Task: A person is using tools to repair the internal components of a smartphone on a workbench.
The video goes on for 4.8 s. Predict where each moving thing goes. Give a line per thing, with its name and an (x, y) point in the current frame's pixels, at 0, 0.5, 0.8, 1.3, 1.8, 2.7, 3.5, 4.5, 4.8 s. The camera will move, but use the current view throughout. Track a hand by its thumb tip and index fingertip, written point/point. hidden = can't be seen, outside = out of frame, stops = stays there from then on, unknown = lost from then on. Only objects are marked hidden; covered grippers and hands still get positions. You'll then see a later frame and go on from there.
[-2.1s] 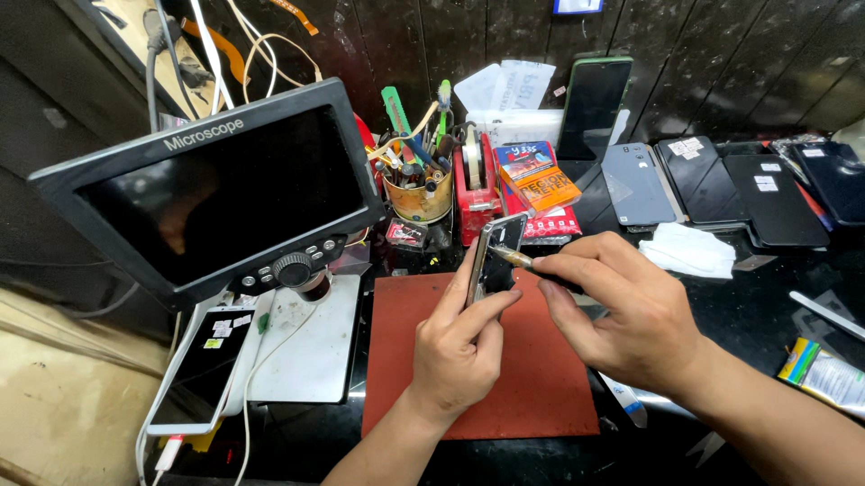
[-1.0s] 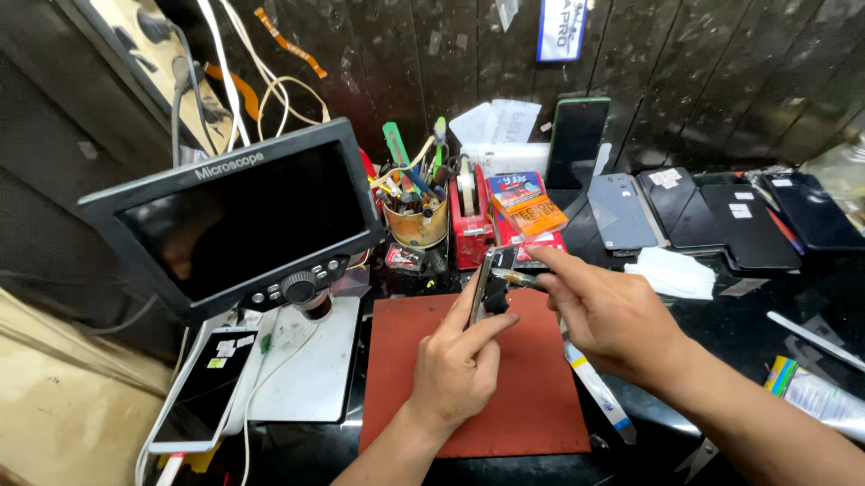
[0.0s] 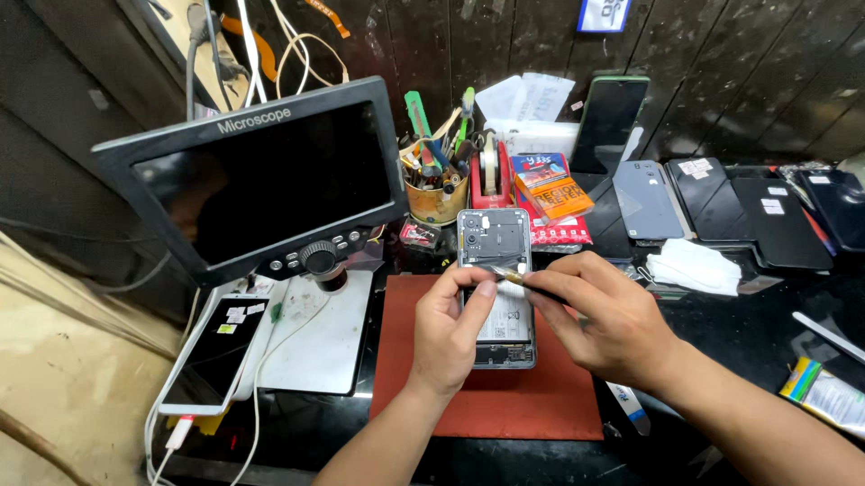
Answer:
smartphone with its back cover removed: (496, 289) (493, 286) (492, 283) (493, 284) (493, 283) (459, 258) (457, 250) stops
dark-handled scraper blade tool: (541, 289) (535, 290) (553, 290) (547, 296) (549, 296) (560, 279) (527, 319) (517, 321) (510, 320)
left hand: (490, 288)/(493, 281) (489, 284)/(489, 283) (485, 284)/(488, 283) (485, 283)/(488, 282) (486, 285)/(491, 282) (447, 288)/(433, 229) (456, 293)/(436, 225) (460, 297)/(442, 228) (456, 301)/(437, 230)
right hand: (532, 292)/(526, 281) (529, 293)/(519, 280) (548, 290)/(536, 279) (549, 296)/(532, 286) (547, 296)/(534, 287) (558, 284)/(549, 276) (521, 323)/(505, 310) (520, 319)/(499, 294) (522, 322)/(499, 293)

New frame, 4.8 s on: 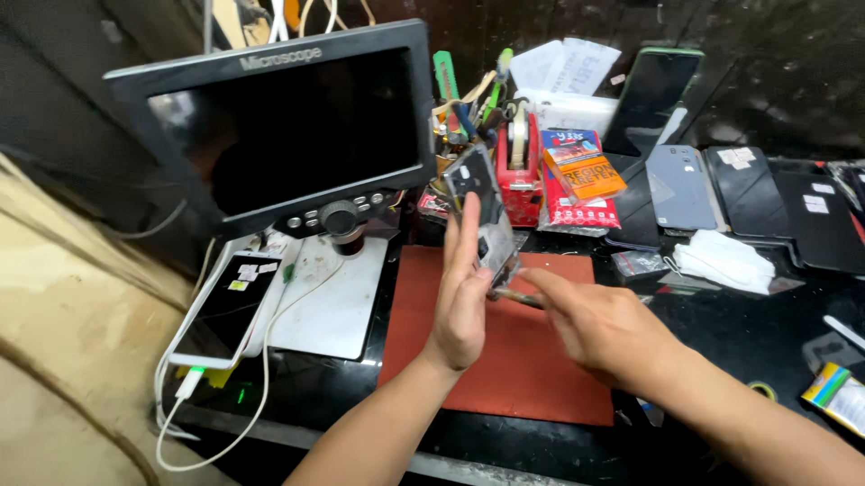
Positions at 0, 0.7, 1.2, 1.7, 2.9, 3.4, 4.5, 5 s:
smartphone with its back cover removed: (482, 223) (484, 224) (492, 248) (512, 255) (513, 254) (509, 254) (476, 223) (482, 221)
dark-handled scraper blade tool: (535, 302) (536, 303) (573, 275) (575, 274) (572, 278) (565, 276) (545, 306) (542, 304)
left hand: (482, 278)/(468, 202) (485, 273)/(479, 204) (485, 256)/(482, 210) (516, 258)/(522, 244) (497, 253)/(511, 263) (497, 251)/(509, 259) (465, 257)/(452, 203) (479, 262)/(465, 198)
right hand: (548, 305)/(526, 273) (536, 308)/(526, 276) (562, 277)/(546, 263) (564, 271)/(553, 261) (564, 277)/(555, 268) (555, 277)/(547, 266) (532, 312)/(511, 284) (543, 301)/(522, 271)

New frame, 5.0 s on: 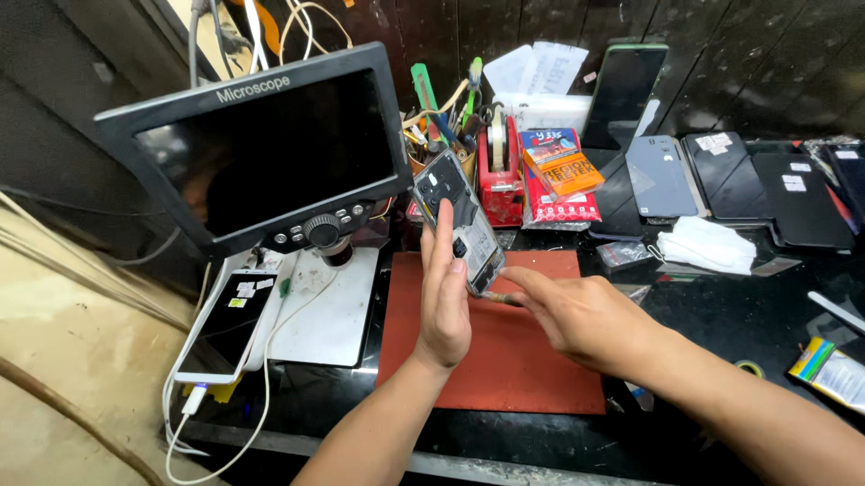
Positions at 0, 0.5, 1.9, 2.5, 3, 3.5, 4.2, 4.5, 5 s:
smartphone with its back cover removed: (459, 225) (463, 225) (481, 244) (484, 247) (481, 244) (480, 244) (452, 227) (452, 226) (459, 227)
dark-handled scraper blade tool: (524, 301) (522, 306) (553, 261) (543, 274) (546, 273) (545, 272) (563, 272) (561, 272) (555, 278)
left hand: (459, 265)/(443, 204) (458, 265)/(448, 212) (479, 260)/(488, 230) (488, 256)/(495, 256) (477, 252)/(488, 259) (483, 253)/(493, 256) (456, 265)/(453, 228) (457, 265)/(456, 230) (461, 262)/(464, 233)
right hand: (524, 298)/(503, 270) (517, 312)/(505, 282) (550, 265)/(538, 249) (534, 276)/(525, 263) (539, 275)/(531, 262) (540, 275)/(530, 263) (554, 276)/(540, 263) (554, 279)/(540, 265) (546, 277)/(524, 245)

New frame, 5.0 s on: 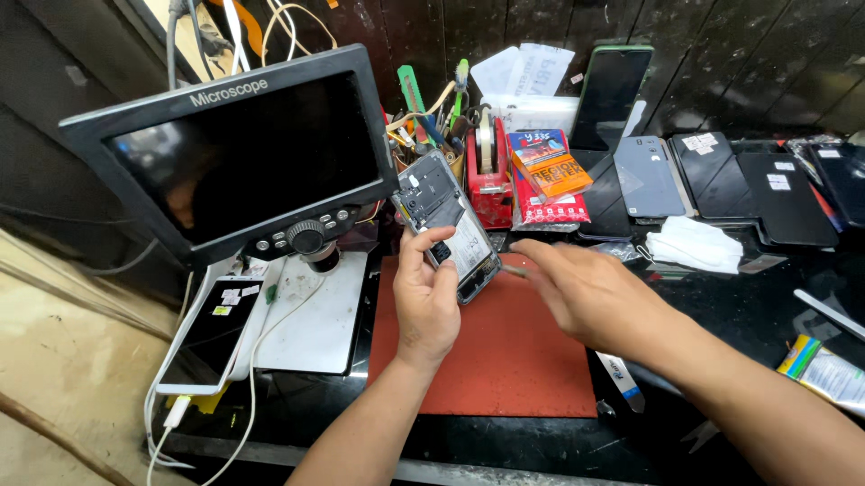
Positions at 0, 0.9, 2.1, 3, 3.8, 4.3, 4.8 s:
smartphone with its back cover removed: (447, 228) (449, 226) (480, 249) (475, 244) stops
left hand: (450, 263)/(452, 234) (450, 265)/(454, 237) (484, 264)/(486, 246) (475, 255)/(475, 253) (470, 252)/(481, 261) (467, 252)/(478, 262) (457, 251)/(474, 247)
right hand: (534, 277)/(512, 246) (534, 275)/(517, 254) (548, 258)/(527, 267) (537, 275)/(530, 255) (531, 276)/(517, 262) stops

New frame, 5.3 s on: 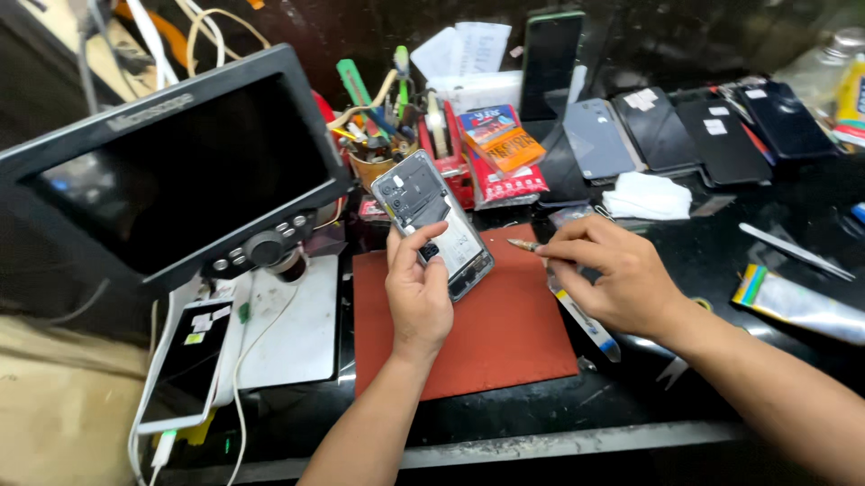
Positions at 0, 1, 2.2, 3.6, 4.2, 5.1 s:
smartphone with its back cover removed: (432, 225) (454, 226) (452, 233) (459, 231) (442, 234) (449, 238)
dark-handled scraper blade tool: (557, 255) (553, 279) (534, 278) (529, 290) (600, 245) (581, 257)
left hand: (440, 263)/(447, 226) (456, 269)/(473, 242) (445, 279)/(466, 245) (453, 277)/(469, 242) (442, 265)/(390, 202) (434, 254)/(395, 201)
right hand: (553, 254)/(544, 253) (541, 279)/(534, 273) (560, 281)/(544, 246) (524, 303)/(516, 264) (592, 254)/(589, 230) (584, 267)/(583, 244)

